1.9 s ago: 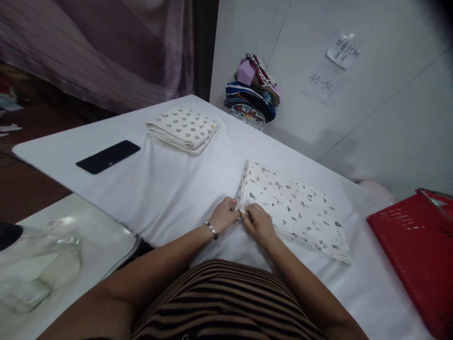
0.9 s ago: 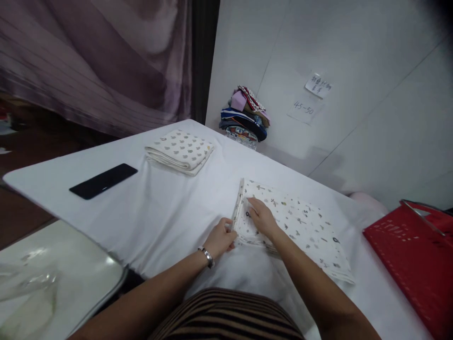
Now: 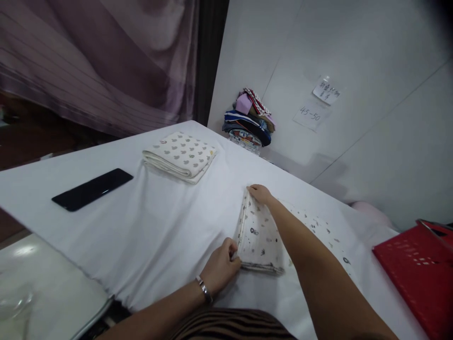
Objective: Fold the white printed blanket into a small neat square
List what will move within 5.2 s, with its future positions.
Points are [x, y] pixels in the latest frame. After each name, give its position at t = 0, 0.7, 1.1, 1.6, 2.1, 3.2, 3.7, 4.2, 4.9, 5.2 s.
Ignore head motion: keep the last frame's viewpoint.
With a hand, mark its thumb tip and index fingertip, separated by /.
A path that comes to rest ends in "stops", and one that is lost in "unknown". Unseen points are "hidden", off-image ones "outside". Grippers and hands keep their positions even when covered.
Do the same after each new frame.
white printed blanket: [290, 236] [267, 226] [280, 224] [281, 231] [285, 236] [290, 238] [290, 238] [287, 238] stops
left hand: [235, 260]/[235, 255] [214, 242]/[214, 239] [215, 242]/[215, 240] [217, 236]/[214, 232] [218, 237]/[215, 229] [257, 255]/[254, 256] [257, 255]/[253, 258] [266, 264]/[267, 260] stops
right hand: [248, 187]/[248, 192] [233, 177]/[240, 183] [234, 183]/[238, 177] [234, 202]/[239, 190] [258, 232]/[259, 216] [294, 269]/[288, 271] [293, 274]/[287, 275] [302, 282]/[297, 274] [317, 284]/[311, 278] [324, 280]/[318, 283]

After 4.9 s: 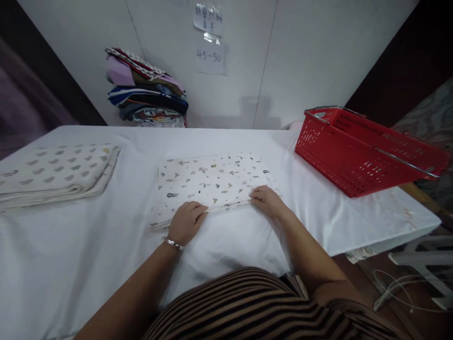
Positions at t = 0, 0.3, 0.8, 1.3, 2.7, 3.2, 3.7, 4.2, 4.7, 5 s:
left hand: [205, 213]/[208, 209] [205, 213]/[208, 210] [205, 213]/[208, 210] [205, 213]/[207, 208] [205, 212]/[207, 209] [205, 213]/[207, 210] [206, 214]/[207, 208] [215, 213]/[216, 205] [210, 212]/[210, 208] [188, 220]/[191, 213]
right hand: [252, 200]/[248, 199] [255, 194]/[252, 198] [257, 201]/[254, 201] [279, 193]/[273, 191] [281, 190]/[277, 189] [281, 187]/[278, 186] [280, 188]/[278, 189] [281, 184]/[275, 179] [280, 193]/[275, 191] [278, 191]/[276, 191]

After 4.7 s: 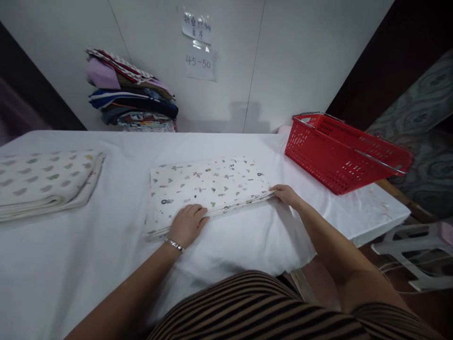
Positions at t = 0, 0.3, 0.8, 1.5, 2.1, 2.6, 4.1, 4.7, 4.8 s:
white printed blanket: [210, 188] [211, 188] [216, 187] [216, 189] [217, 190] [217, 198] [191, 198] [197, 199] [197, 198]
left hand: [207, 217]/[207, 213] [185, 226]/[187, 220] [157, 236]/[165, 228] [152, 227]/[151, 229] [154, 218]/[148, 218] [144, 230]/[136, 229] [141, 235]/[144, 226] [139, 236]/[140, 227] [139, 236]/[140, 227]
right hand: [275, 194]/[270, 192] [272, 193]/[270, 193] [271, 193]/[272, 192] [271, 194]/[271, 195] [271, 191]/[271, 191] [271, 201]/[271, 195] [147, 201]/[148, 206] [158, 176]/[158, 171] [157, 177]/[160, 170]

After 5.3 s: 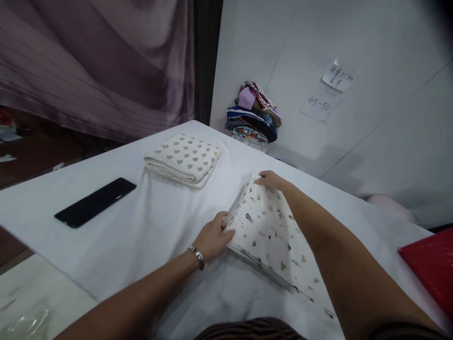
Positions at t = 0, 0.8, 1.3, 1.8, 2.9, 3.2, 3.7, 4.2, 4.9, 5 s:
white printed blanket: [283, 234] [290, 227] [293, 229] [289, 229] [287, 226] stops
left hand: [232, 231]/[229, 216] [227, 218]/[221, 208] [222, 225]/[218, 223] [218, 226]/[217, 224] [218, 227]/[220, 225] stops
right hand: [256, 183]/[257, 181] [240, 202]/[240, 191] [235, 213]/[229, 211] [229, 218]/[224, 219] [228, 220]/[222, 223] [229, 223]/[223, 223] [227, 222]/[223, 224] [229, 223]/[226, 226] [226, 223]/[223, 226] [225, 223]/[222, 225]

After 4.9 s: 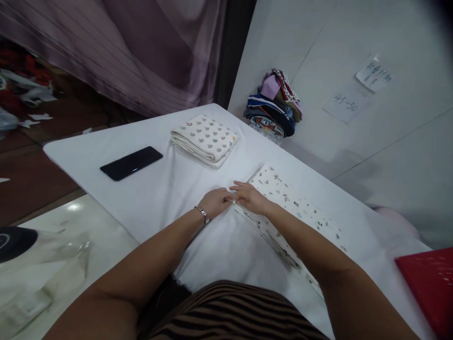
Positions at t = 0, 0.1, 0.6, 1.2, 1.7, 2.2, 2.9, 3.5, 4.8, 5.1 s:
white printed blanket: [294, 211] [293, 210] [293, 210] [293, 210] [294, 212] [295, 215] [298, 221] stops
left hand: [230, 202]/[233, 202] [230, 202]/[233, 202] [230, 202]/[232, 202] [230, 201]/[230, 202] [233, 197]/[229, 201] [230, 197]/[230, 199] [245, 192]/[245, 191] [253, 200]/[253, 189] [338, 300]/[338, 298] [346, 309]/[344, 303]
right hand: [238, 201]/[235, 202] [237, 200]/[234, 202] [237, 200]/[232, 200] [234, 199]/[234, 199] [233, 199]/[231, 192] [239, 198]/[243, 183] [239, 201]/[243, 187] [286, 268]/[291, 245] [351, 316]/[345, 308] [352, 315]/[344, 309]

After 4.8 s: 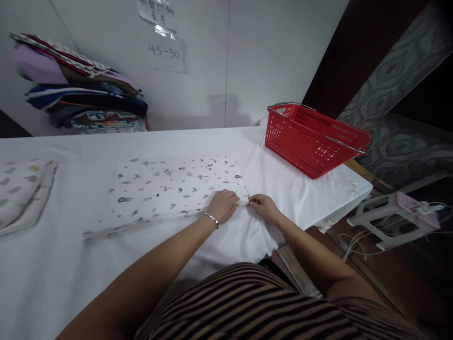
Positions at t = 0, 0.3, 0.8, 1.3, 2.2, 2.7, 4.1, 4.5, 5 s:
left hand: [238, 204]/[239, 202] [245, 203]/[245, 201] [247, 201]/[247, 201] [246, 199]/[245, 200] [232, 199]/[236, 197] [225, 202]/[228, 200] [220, 205]/[219, 208] [222, 211]/[222, 207] [220, 206]/[220, 206]
right hand: [250, 203]/[248, 202] [250, 202]/[247, 204] [252, 203]/[249, 205] [247, 204]/[249, 205] [250, 197]/[250, 201] [250, 201]/[249, 198] [242, 202]/[236, 199] [242, 208]/[235, 201] [246, 203]/[240, 200]

